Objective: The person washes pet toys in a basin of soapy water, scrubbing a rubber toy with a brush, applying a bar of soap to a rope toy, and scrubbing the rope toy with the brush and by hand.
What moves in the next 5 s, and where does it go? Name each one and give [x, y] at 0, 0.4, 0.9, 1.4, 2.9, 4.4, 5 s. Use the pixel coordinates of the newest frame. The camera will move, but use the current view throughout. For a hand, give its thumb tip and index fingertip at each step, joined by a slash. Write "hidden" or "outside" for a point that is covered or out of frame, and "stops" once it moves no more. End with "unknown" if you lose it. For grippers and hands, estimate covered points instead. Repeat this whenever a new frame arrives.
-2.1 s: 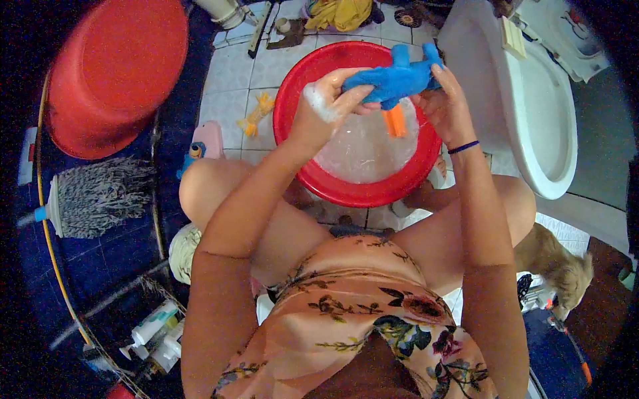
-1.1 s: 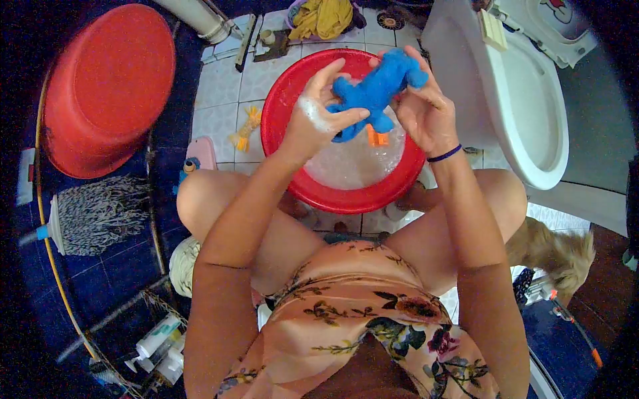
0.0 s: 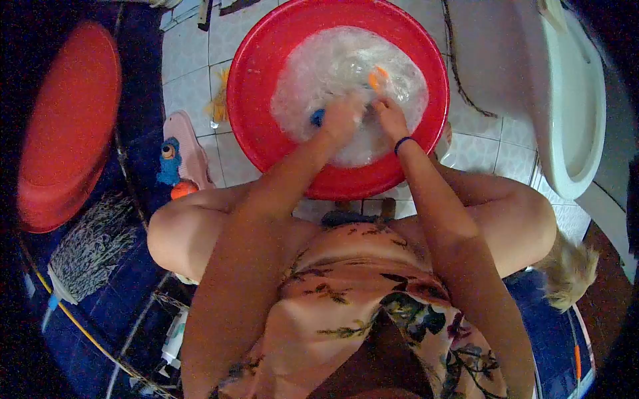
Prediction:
blue rubber animal toy: [341, 110] [363, 106] [378, 115] [381, 119] [375, 97] [177, 168] [178, 169]
left hand: [355, 108]/[355, 92] [357, 113]/[356, 101] [366, 107]/[370, 109] [370, 114]/[364, 109] [370, 125]/[351, 109] [189, 181]/[182, 178] [225, 117]/[226, 106]
right hand: [374, 101]/[376, 104] [380, 92]/[364, 98] [389, 86]/[379, 85] [378, 87]/[370, 94] [385, 81]/[366, 85] [406, 106]/[405, 96] [374, 120]/[371, 99]

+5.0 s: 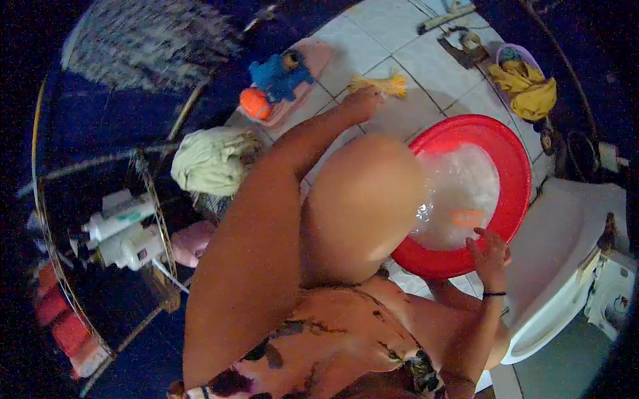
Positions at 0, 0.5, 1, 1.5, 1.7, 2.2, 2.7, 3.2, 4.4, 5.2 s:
yellow and white rope toy: [379, 86] [377, 92] [391, 86] [442, 61] [501, 109] [443, 196] [453, 204] [455, 200] [444, 193] [460, 205]
orange scrub brush: [466, 217] [466, 217] [466, 217] [466, 217] [466, 217] [466, 217] [473, 214] [480, 210] [484, 216] [484, 223]
left hand: [374, 108]/[382, 103] [369, 99]/[373, 88] [383, 103]/[376, 84] [432, 89]/[427, 48] [497, 140]/[492, 92] [431, 204]/[442, 187] [438, 212]/[450, 216] [439, 201]/[451, 194] [442, 214]/[447, 184] [468, 188]/[473, 201]
right hand: [472, 244]/[480, 231] [464, 235]/[467, 222] [463, 223]/[465, 215] [496, 129]/[501, 124] [510, 248]/[516, 237] [457, 232]/[471, 226] [462, 218]/[478, 216] [467, 220]/[477, 220] [482, 220]/[497, 224] [489, 221]/[489, 214]

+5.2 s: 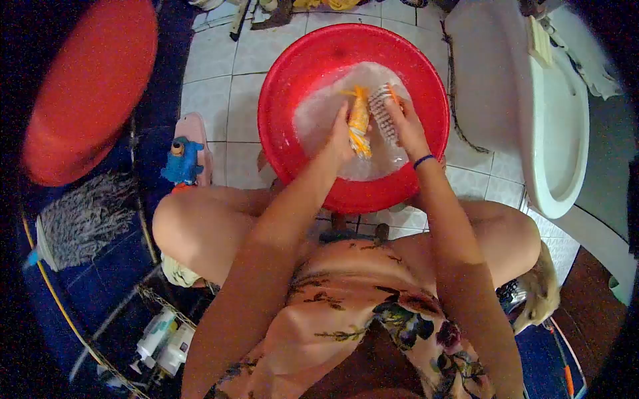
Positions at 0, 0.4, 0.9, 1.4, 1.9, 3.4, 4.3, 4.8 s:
yellow and white rope toy: [359, 120] [360, 149] [378, 149] [343, 125] [360, 131] [385, 126] [383, 46] [358, 38]
orange scrub brush: [386, 112] [376, 142] [397, 127] [397, 108] [363, 105] [376, 134] stops
cream bar of soap: [539, 42] [539, 42] [539, 42] [539, 42] [539, 42] [539, 42] [539, 42] [536, 28]
left hand: [346, 102]/[365, 106] [352, 122]/[378, 121] [368, 128]/[387, 131] [337, 113]/[344, 117] [350, 103]/[370, 110] [410, 126]/[405, 125] [393, 40]/[394, 36] [372, 21]/[374, 21]
right hand: [384, 106]/[392, 100] [369, 146]/[395, 127] [384, 125]/[409, 113] [387, 112]/[402, 110] [358, 116]/[373, 100] [391, 67]/[386, 66] [498, 18]/[518, 7] [520, 29]/[542, 38]

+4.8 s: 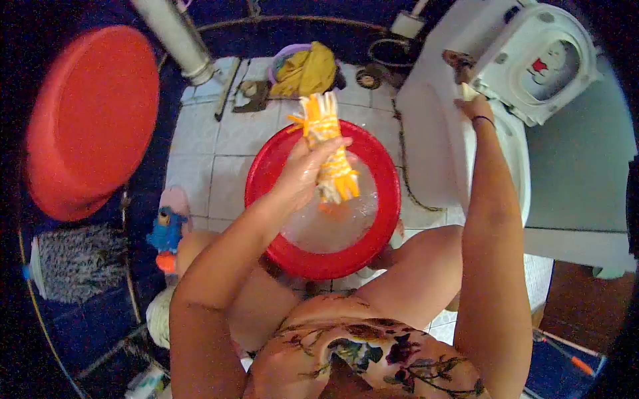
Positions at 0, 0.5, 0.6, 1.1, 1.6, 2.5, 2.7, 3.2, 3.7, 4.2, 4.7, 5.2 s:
yellow and white rope toy: [327, 148] [329, 139] [327, 140] [311, 135] [328, 138] [332, 160] [333, 152] [324, 158] [328, 159] [333, 163] [324, 150] [323, 156]
cream bar of soap: [468, 94] [474, 100] [459, 94] [393, 130] [343, 150] [338, 135] [350, 117] [329, 156] [340, 138] [334, 153] [334, 164] [333, 142]
left hand: [338, 136]/[338, 132] [310, 117]/[334, 116] [311, 118]/[331, 114] [302, 115]/[309, 103] [310, 118]/[340, 111] [322, 130]/[348, 123] [317, 125]/[339, 115] [319, 131]/[347, 128] [317, 127]/[340, 125] [320, 130]/[338, 125] [322, 126]/[331, 104] [309, 125]/[339, 121]
right hand: [454, 100]/[474, 101] [466, 90]/[469, 94] [457, 90]/[452, 87] [390, 120]/[377, 107] [337, 178]/[363, 110] [319, 161]/[357, 96] [327, 143]/[364, 82] [315, 175]/[343, 111] [322, 159]/[352, 98] [326, 167]/[347, 109] [323, 180]/[345, 116] [317, 164]/[342, 104]

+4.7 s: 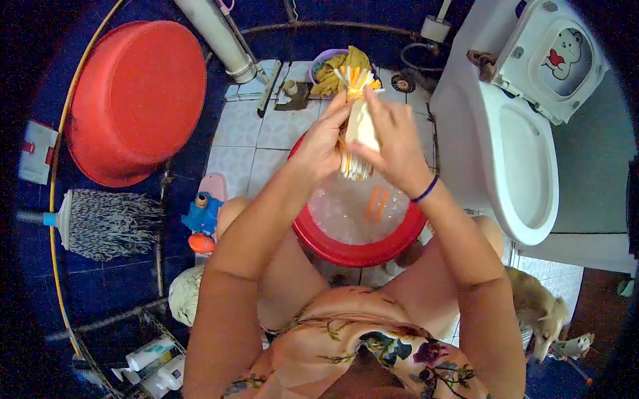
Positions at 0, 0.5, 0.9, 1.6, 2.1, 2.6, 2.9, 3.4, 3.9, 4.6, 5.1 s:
yellow and white rope toy: [355, 125] [355, 132] [350, 128] [351, 130] [360, 157] [353, 169] [363, 161] [349, 130] [350, 137] [349, 148] [354, 153]
cream bar of soap: [362, 130] [362, 113] [344, 137] [351, 133] [367, 111] [357, 125] [403, 122] [394, 127] [364, 131] [358, 135] [364, 130]
left hand: [354, 102]/[362, 87] [343, 105]/[369, 102] [343, 102]/[368, 104] [339, 97]/[370, 100] [355, 113]/[374, 118] [358, 119]/[377, 124] [361, 122]/[384, 129] [331, 101]/[349, 104] [332, 108]/[355, 110] [343, 105]/[362, 112] [351, 107]/[371, 114]
right hand: [353, 145]/[371, 89] [349, 133]/[369, 82] [337, 146]/[359, 92] [338, 150]/[359, 91] [356, 117]/[382, 78] [347, 131]/[373, 85] [399, 87]/[393, 94] [399, 92]/[383, 102] [350, 135]/[369, 100] [341, 152]/[363, 96] [347, 144]/[369, 92]

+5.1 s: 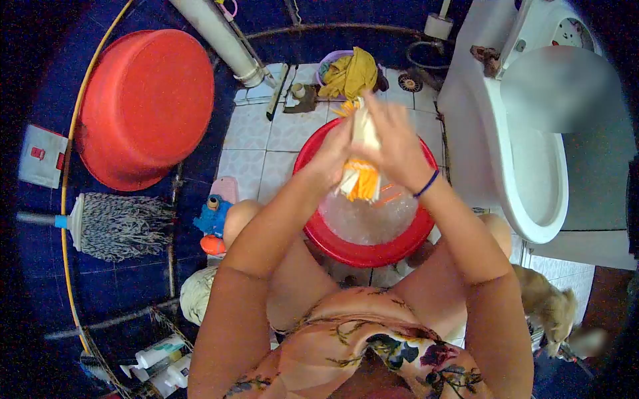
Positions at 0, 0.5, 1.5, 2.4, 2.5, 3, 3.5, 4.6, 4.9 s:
yellow and white rope toy: [357, 153] [365, 140] [356, 134] [367, 160] [367, 138] [370, 159] [372, 163] [371, 183] [371, 172]
cream bar of soap: [366, 130] [397, 123] [358, 118] [364, 112] [338, 149] [376, 99] [382, 98] [365, 116] [380, 98]
left hand: [352, 108]/[374, 114] [345, 102]/[373, 110] [343, 106]/[367, 103] [363, 116]/[379, 117] [355, 111]/[373, 112] [368, 112]/[384, 123] [382, 136]/[391, 141] [390, 158]/[392, 135] [399, 157]/[397, 132]
right hand: [350, 144]/[370, 92] [420, 85]/[382, 96] [347, 141]/[367, 86] [349, 139]/[364, 85] [336, 171]/[335, 116] [363, 117]/[387, 76] [366, 114]/[387, 79] [354, 139]/[374, 87] [359, 117]/[383, 74]

